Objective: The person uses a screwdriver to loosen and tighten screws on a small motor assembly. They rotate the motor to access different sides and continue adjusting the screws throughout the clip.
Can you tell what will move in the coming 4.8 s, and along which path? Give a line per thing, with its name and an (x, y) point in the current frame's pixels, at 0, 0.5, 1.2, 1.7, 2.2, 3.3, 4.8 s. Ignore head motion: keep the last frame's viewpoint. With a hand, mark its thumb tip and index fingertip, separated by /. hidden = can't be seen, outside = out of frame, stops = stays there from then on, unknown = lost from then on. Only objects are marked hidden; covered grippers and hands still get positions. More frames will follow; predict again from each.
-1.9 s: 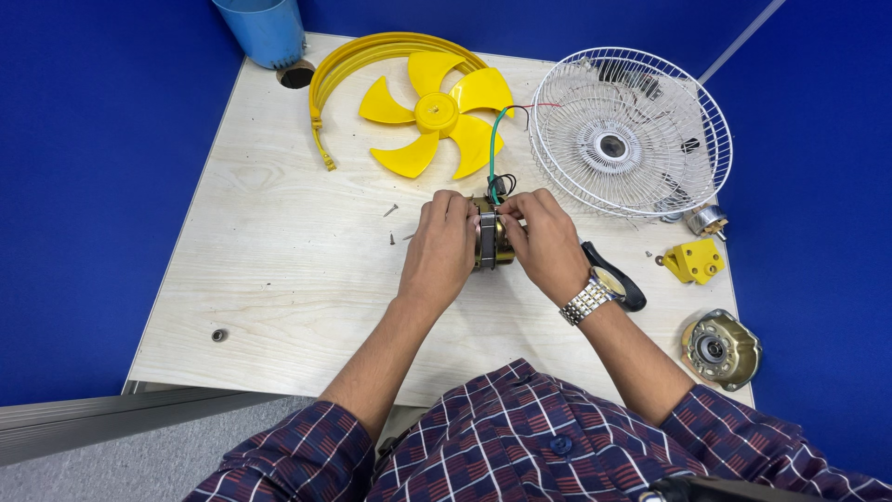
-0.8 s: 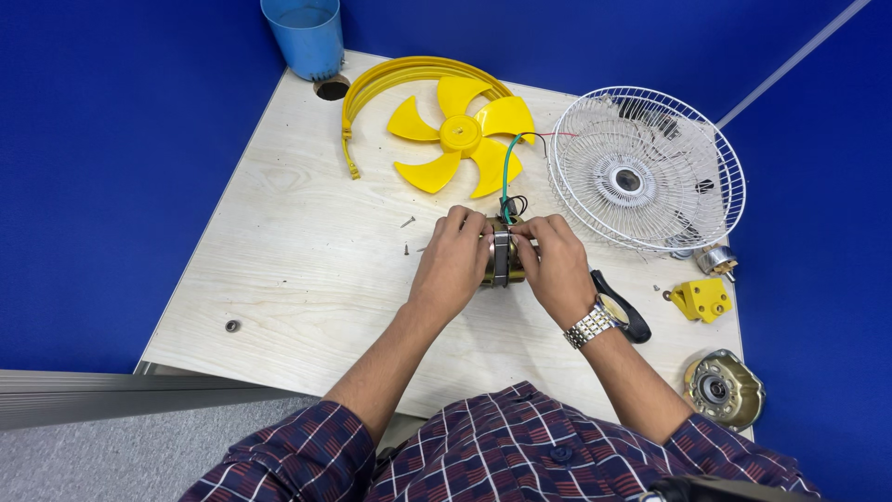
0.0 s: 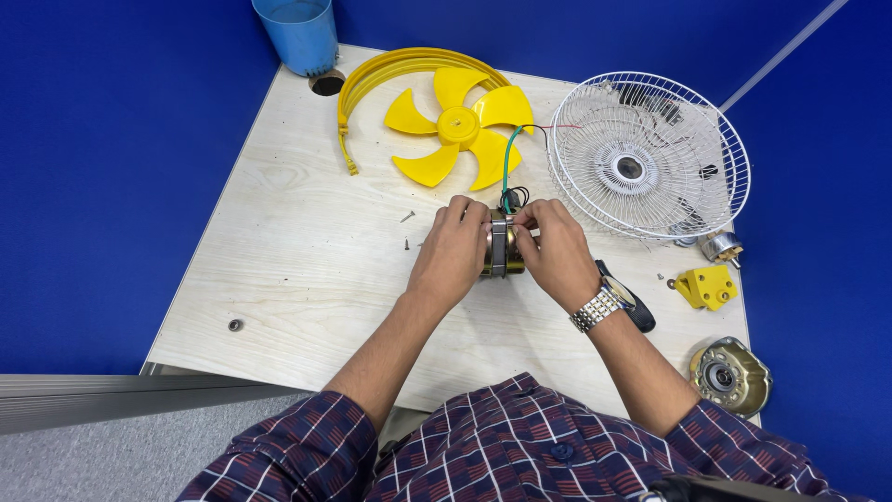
small metal fan motor with wires: (499, 243) (499, 244) (494, 236) (503, 218) (502, 217) (493, 229) (480, 248)
small metal screw: hidden hidden (523, 213) (529, 235) (535, 256) hidden hidden
left hand: (487, 228)/(486, 220) (487, 226)/(486, 218) (468, 217)/(465, 214) (512, 230)/(512, 219) (523, 243)/(491, 191) (511, 273)/(458, 222) (491, 282)/(463, 235)
right hand: (516, 229)/(520, 216) (518, 226)/(519, 217) (533, 219)/(536, 216) (550, 254)/(560, 235) (551, 256)/(556, 251) (513, 215)/(494, 216) (514, 234)/(500, 223)

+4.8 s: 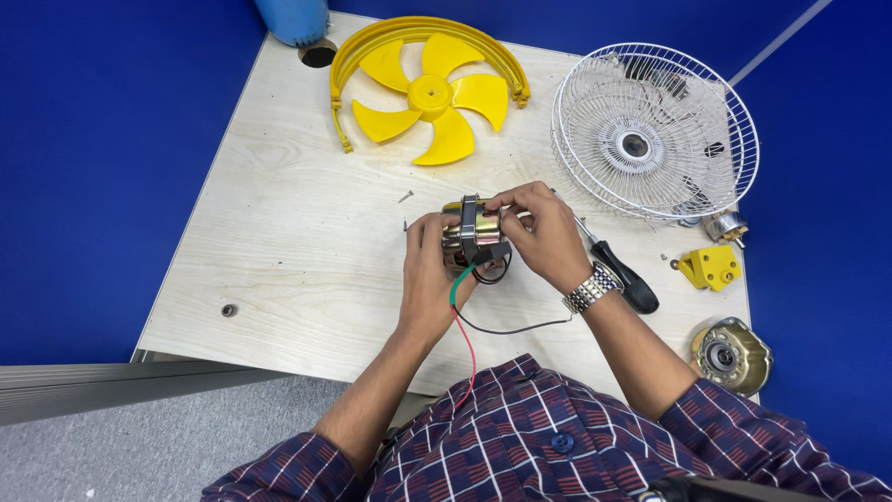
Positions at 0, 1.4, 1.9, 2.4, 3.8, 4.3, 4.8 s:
left hand: (482, 267)/(453, 218) (454, 238)/(455, 217) (455, 232)/(452, 216) (452, 230)/(447, 221) (453, 242)/(450, 226) (453, 232)/(454, 226) (456, 240)/(454, 229)
right hand: (506, 216)/(492, 204) (482, 241)/(487, 225) (484, 244)/(486, 229) stops

